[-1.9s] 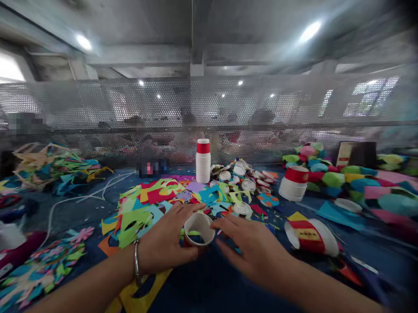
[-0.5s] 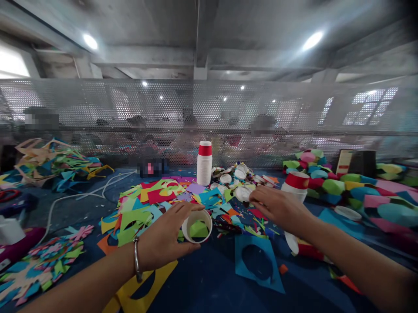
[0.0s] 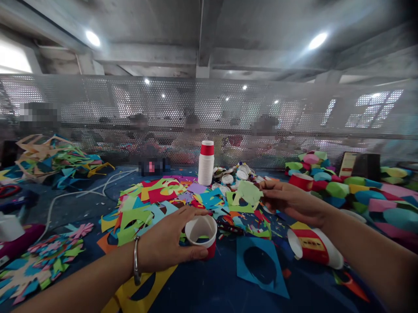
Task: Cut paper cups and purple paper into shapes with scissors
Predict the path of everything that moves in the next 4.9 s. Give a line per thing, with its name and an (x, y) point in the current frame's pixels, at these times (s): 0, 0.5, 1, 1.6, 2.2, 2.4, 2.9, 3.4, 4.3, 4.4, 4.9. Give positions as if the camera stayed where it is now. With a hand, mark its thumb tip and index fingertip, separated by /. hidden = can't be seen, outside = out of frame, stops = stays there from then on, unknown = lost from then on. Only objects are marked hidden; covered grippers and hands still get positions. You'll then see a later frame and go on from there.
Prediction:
white paper cup bottom disc: hidden hidden (206, 201) (202, 203) (199, 205) (200, 205) (203, 207) (203, 205) (197, 199) (192, 194) (182, 192)
left hand: (208, 256)/(212, 214) (212, 266)/(212, 216) (207, 208)/(203, 195) (197, 203)/(195, 189) (195, 202)/(192, 181) (197, 204)/(193, 181) (206, 215)/(202, 191) (200, 209)/(194, 184) (194, 201)/(190, 189) (190, 196)/(186, 186) (181, 192)/(176, 187)
right hand: (260, 192)/(259, 192) (242, 202)/(244, 206) (214, 218)/(211, 219) (222, 201)/(222, 201) (219, 204)/(218, 207) (215, 209)/(216, 214) (216, 211)/(217, 217) (216, 211)/(217, 219) (215, 212)/(215, 205) (217, 212)/(214, 213) (220, 206)/(218, 205)

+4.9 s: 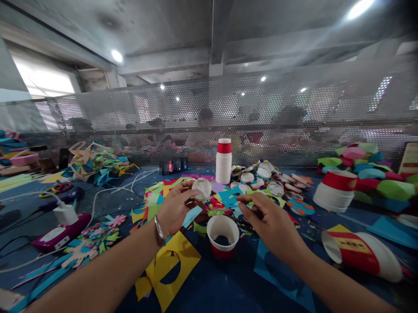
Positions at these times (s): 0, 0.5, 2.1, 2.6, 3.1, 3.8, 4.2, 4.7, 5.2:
white paper cup bottom disc: (201, 189) (220, 202) hidden hidden hidden hidden hidden hidden hidden
red and white paper cup with gold label: (360, 253) (360, 253) (360, 253) (360, 253) (361, 255) (321, 209) (324, 211) (324, 206) (318, 201)
dark blue glue gun: hidden hidden outside outside outside (349, 221) (359, 229) (366, 231) (363, 230)
left hand: (200, 189)/(196, 184) (219, 201)/(212, 193) (216, 211)/(217, 210) (213, 208)/(212, 204) (368, 277)/(340, 225) (303, 208)/(322, 196) (313, 221)/(343, 222) (304, 226)/(326, 221) (307, 218)/(322, 210)
right hand: (241, 204)/(238, 203) (235, 208)/(238, 220) (342, 203)/(338, 207) outside outside (339, 226)/(345, 222) (347, 233)/(354, 231) (358, 236)/(368, 237) (352, 232)/(365, 235)

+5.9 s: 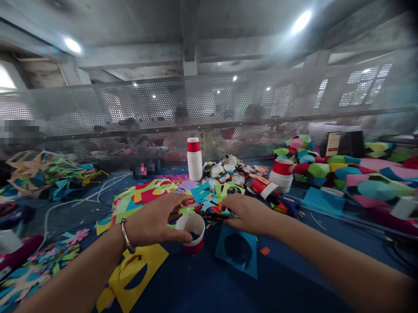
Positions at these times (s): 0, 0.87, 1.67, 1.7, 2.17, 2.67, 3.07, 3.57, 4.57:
bottomless red and white paper cup: (191, 232) (178, 208) (172, 182) (173, 182) (182, 176) (186, 168) stops
small dark scissors: (219, 216) (221, 195) (226, 201) (227, 201) (220, 200) (221, 202) (220, 200) (219, 200) (235, 187)
red and white paper cup: (193, 147) (193, 147) (193, 147) (193, 147) (193, 147) (193, 147) (195, 147) (194, 139) (191, 132)
left hand: (190, 240)/(194, 200) (174, 205)/(170, 205) (173, 175)/(172, 176) (174, 174)/(173, 176) (181, 169)/(178, 169) (182, 156)/(179, 155) (197, 141)/(193, 139) (195, 135)/(192, 133) (182, 129)/(180, 132)
right hand: (227, 222)/(223, 211) (228, 198)/(226, 200) (223, 193)/(226, 199) (223, 193)/(226, 199) (224, 193)/(228, 200) (224, 195)/(227, 201) (225, 196)/(228, 201) (226, 197)/(228, 201) (228, 185)/(234, 189)

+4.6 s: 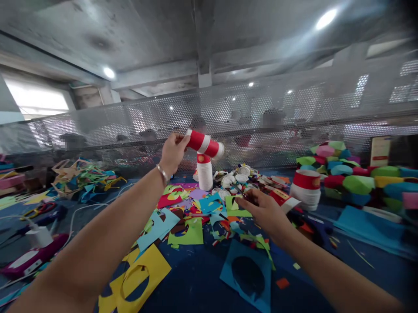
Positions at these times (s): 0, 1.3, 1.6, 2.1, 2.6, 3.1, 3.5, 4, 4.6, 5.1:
small dark scissors: (246, 199) hidden (271, 179) (261, 183) (251, 186) (221, 216) (209, 224) (206, 228) (209, 232) (213, 237)
red and white paper cup: (197, 141) (254, 206) (242, 170) (201, 147) (202, 157) stops
red and white paper cup: (214, 150) hidden (194, 221) (194, 221) (193, 220) (193, 207) (200, 207) stops
left hand: (189, 139)/(187, 142) (245, 217)/(249, 196) (243, 185)/(235, 169) (209, 154)/(203, 149) (205, 205)/(202, 194) (194, 220)/(189, 196) (199, 220)/(192, 195) (198, 220)/(188, 201) (199, 224)/(186, 207) (199, 223)/(190, 208)

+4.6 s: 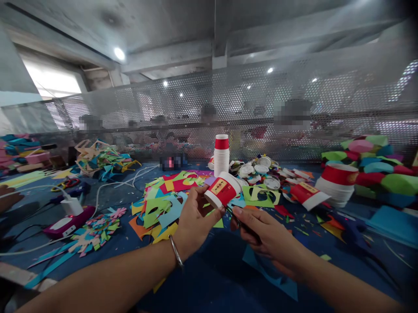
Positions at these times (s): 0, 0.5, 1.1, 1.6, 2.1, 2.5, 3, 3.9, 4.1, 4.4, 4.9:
red and white paper cup: (223, 191) (224, 192) (232, 198) (231, 195) (234, 197) (231, 192) (233, 194) (235, 193) (235, 191) (227, 188) (234, 196)
left hand: (227, 208)/(210, 191) (226, 208)/(214, 192) (231, 218)/(221, 198) (229, 211)/(219, 193) (231, 210)/(224, 198) (229, 207)/(222, 190) (231, 208)/(224, 194) (229, 206)/(229, 191) (228, 205)/(221, 182) (221, 197)/(216, 180) (232, 213)/(226, 188)

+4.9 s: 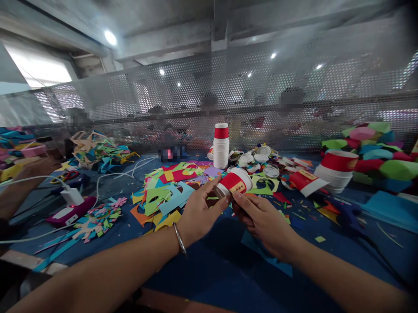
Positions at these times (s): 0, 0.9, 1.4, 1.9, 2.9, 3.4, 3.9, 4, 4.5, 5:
left hand: (232, 199)/(226, 176) (227, 189)/(221, 172) (230, 195)/(224, 177) (222, 185)/(224, 176) (228, 192)/(226, 176) (227, 189)/(230, 184) (229, 191)/(230, 187) (229, 192)/(231, 191) (233, 200)/(225, 174) (229, 192)/(233, 189)

